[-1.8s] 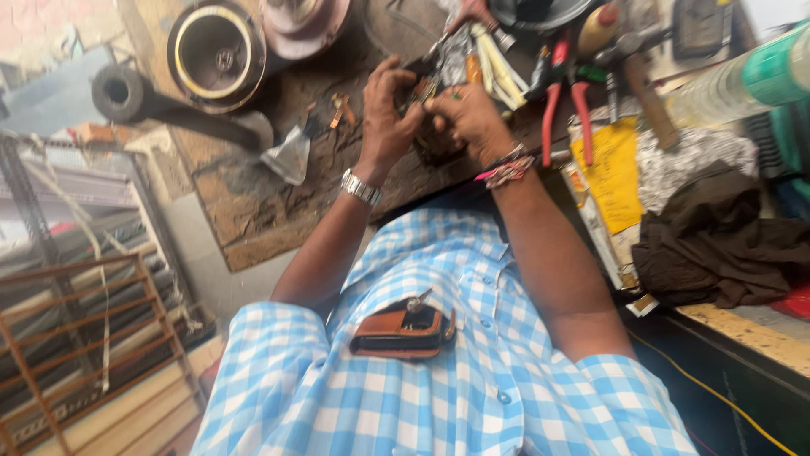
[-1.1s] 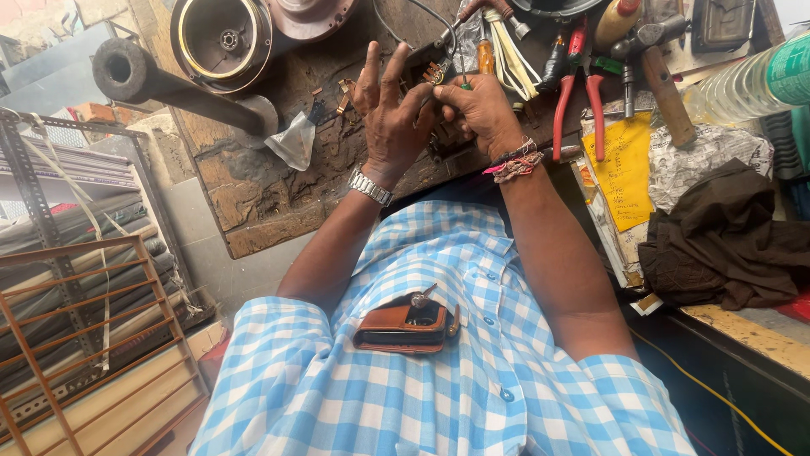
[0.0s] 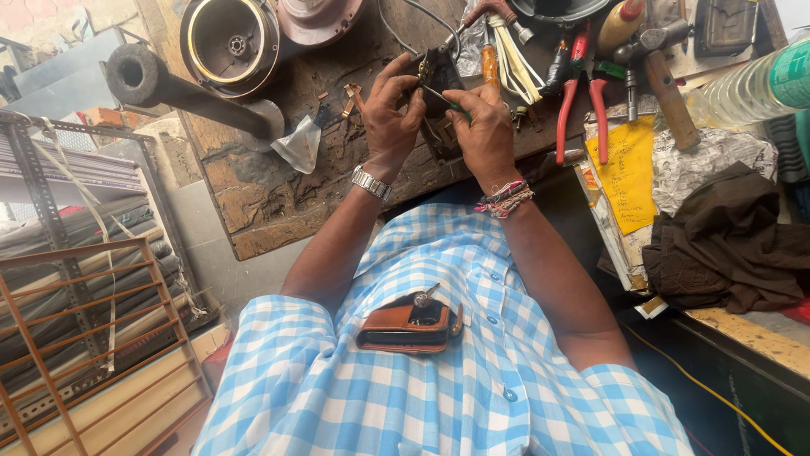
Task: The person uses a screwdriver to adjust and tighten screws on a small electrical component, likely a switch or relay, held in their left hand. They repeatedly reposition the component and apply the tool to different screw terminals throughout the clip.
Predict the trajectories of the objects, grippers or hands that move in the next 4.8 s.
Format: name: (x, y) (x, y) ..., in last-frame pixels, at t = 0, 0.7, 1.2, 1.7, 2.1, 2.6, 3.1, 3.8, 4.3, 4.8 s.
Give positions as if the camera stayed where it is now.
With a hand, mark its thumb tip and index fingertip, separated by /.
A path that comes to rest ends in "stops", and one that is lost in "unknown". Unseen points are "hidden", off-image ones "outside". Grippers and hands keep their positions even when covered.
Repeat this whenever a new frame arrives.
green-handled screwdriver: (453, 105) (458, 95) (463, 98) (449, 103) (458, 104) (442, 109) (480, 112) hidden hidden hidden
small switch contact block with copper terminals: (423, 71) (423, 72) (426, 74) (424, 77) (424, 77) (423, 77) (421, 77) (433, 84) (435, 85) (430, 90)
left hand: (421, 90)/(419, 83) (422, 91)/(421, 84) (426, 97)/(424, 85) (424, 97)/(421, 86) (417, 97)/(417, 89) (416, 96)/(417, 89) (424, 101)/(422, 90) (429, 102)/(421, 91) (439, 102)/(434, 83) (442, 115)/(436, 71)
right hand: (447, 112)/(446, 92) (455, 101)/(448, 84) (449, 100)/(463, 88) (442, 105)/(436, 88) (446, 117)/(439, 90) (441, 100)/(426, 99) (460, 110)/(462, 107) (446, 85)/(447, 95) stops

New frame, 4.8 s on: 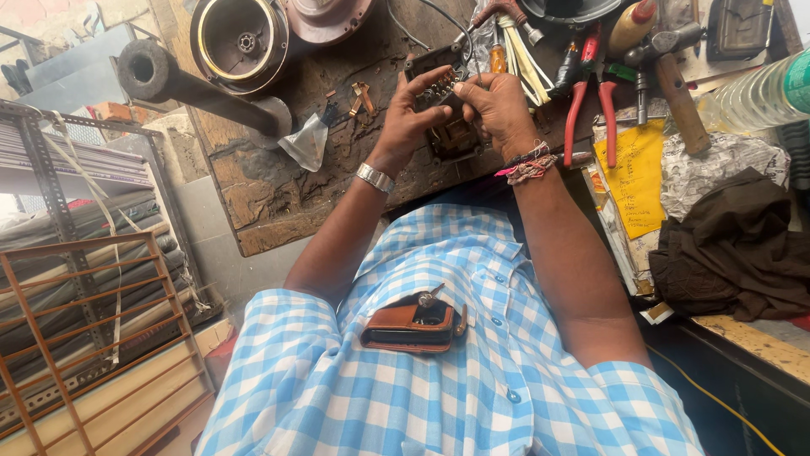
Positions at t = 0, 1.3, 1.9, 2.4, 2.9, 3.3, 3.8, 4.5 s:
left hand: (451, 114)/(445, 70) (452, 92)/(443, 86) (444, 92)/(433, 81) (443, 84)/(439, 86) (432, 90)/(431, 93) (419, 85)/(421, 90) (419, 108)/(433, 92) (446, 109)/(433, 88)

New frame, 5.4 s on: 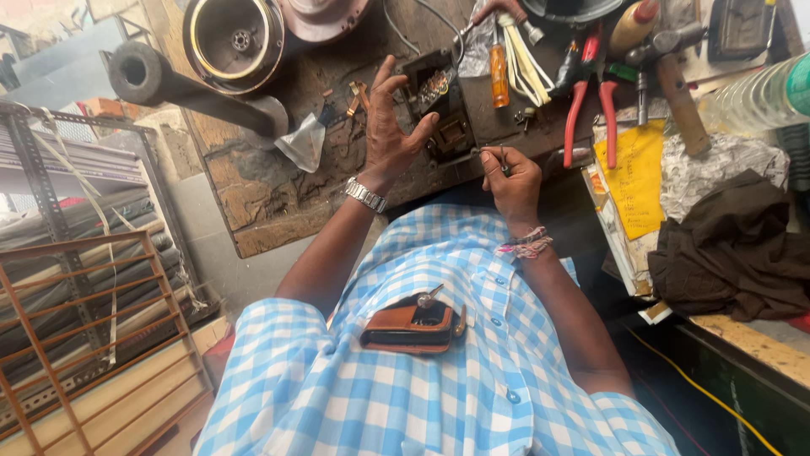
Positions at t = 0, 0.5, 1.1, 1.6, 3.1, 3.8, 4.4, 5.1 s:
green-handled screwdriver: (501, 166) (501, 141) (499, 142) (500, 142) (526, 136) (533, 119) (514, 101) (518, 97)
small switch contact block with copper terminals: (434, 89) (434, 89) (434, 89) (434, 89) (460, 93) (465, 95) (464, 100) (472, 106)
black rectangular switch housing: (439, 108) (439, 108) (439, 108) (439, 108) (463, 114) (461, 118) stops
left hand: (435, 116)/(406, 77) (442, 157)/(393, 110) (447, 165)/(401, 117) (449, 166)/(402, 116) (467, 162)/(417, 103) (454, 127)/(434, 69) (451, 129)/(425, 69) (452, 128)/(429, 74)
right hand: (483, 153)/(481, 151) (486, 120)/(487, 116) (488, 124)/(490, 123) (489, 125)/(489, 125) (502, 123)/(504, 114) (508, 99)/(506, 105) (484, 96)/(487, 102) (491, 93)/(494, 98)

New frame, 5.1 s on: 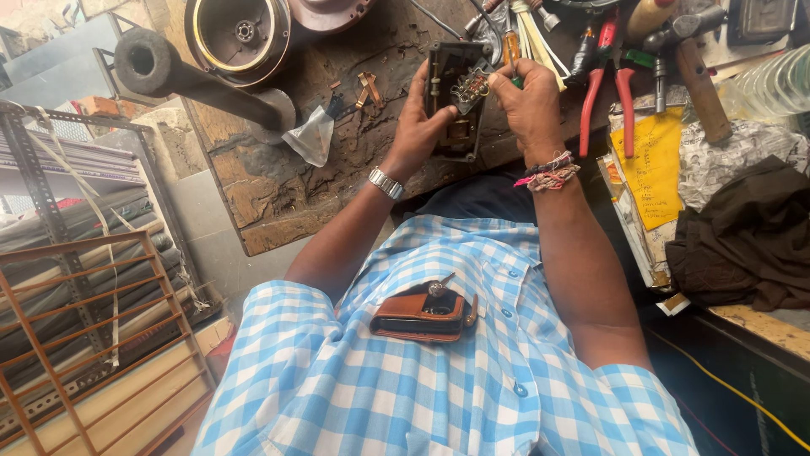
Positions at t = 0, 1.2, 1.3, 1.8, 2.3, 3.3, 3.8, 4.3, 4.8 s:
green-handled screwdriver: (516, 79) (505, 118) (505, 118) (505, 119) (504, 120) (508, 120) (505, 117) (511, 113) (513, 76)
left hand: (452, 113)/(429, 60) (450, 106)/(411, 60) (452, 106)/(418, 57) (451, 122)/(436, 99) (454, 149)/(440, 101) (437, 110)/(425, 105) (457, 105)/(452, 73) (444, 102)/(422, 58) (432, 99)/(432, 78)
right hand: (490, 75)/(493, 81) (483, 106)/(489, 105) (483, 108)/(489, 107) (483, 110)/(488, 107) (482, 110)/(486, 108) (485, 108)/(491, 106) (484, 108)/(489, 108) (489, 100)/(493, 99) (488, 73)/(493, 82)

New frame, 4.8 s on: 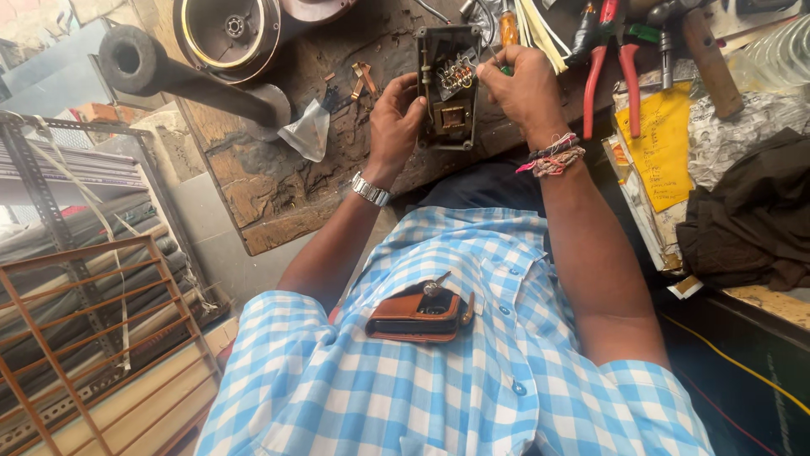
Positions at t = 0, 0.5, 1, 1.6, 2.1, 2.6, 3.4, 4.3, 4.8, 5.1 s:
green-handled screwdriver: (505, 68) (498, 81) (496, 87) (502, 90) (493, 91) (471, 116) (465, 136) (492, 97) (478, 125) hidden
left hand: (423, 97)/(423, 75) (426, 96)/(423, 73) (439, 96)/(422, 71) (436, 95)/(424, 71) (450, 95)/(431, 67) (454, 93)/(435, 62) (451, 89)/(428, 58) stops
right hand: (479, 66)/(485, 75) (474, 76)/(477, 81) (474, 78)/(480, 85) (473, 90)/(491, 91) (464, 93)/(483, 90) (459, 111)/(467, 82) (452, 136)/(468, 85) (503, 115)/(500, 95) (541, 108)/(545, 68) (539, 109)/(548, 74)

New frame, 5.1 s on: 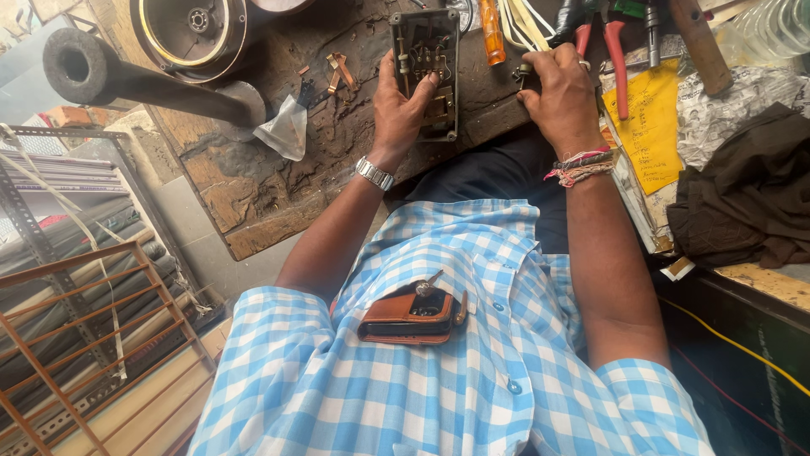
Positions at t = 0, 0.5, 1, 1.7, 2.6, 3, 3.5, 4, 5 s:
small metal screw: hidden (520, 78) (505, 80) (471, 76) (451, 65) (447, 65) (449, 64) (445, 63) hidden
right hand: (521, 96)/(528, 59) (524, 87)/(530, 71) (505, 89)/(506, 73) (479, 85)/(483, 69) (448, 62)/(448, 52) (448, 58)/(454, 53) (457, 50)/(459, 40) (444, 65)/(449, 56) (444, 67)/(452, 61)

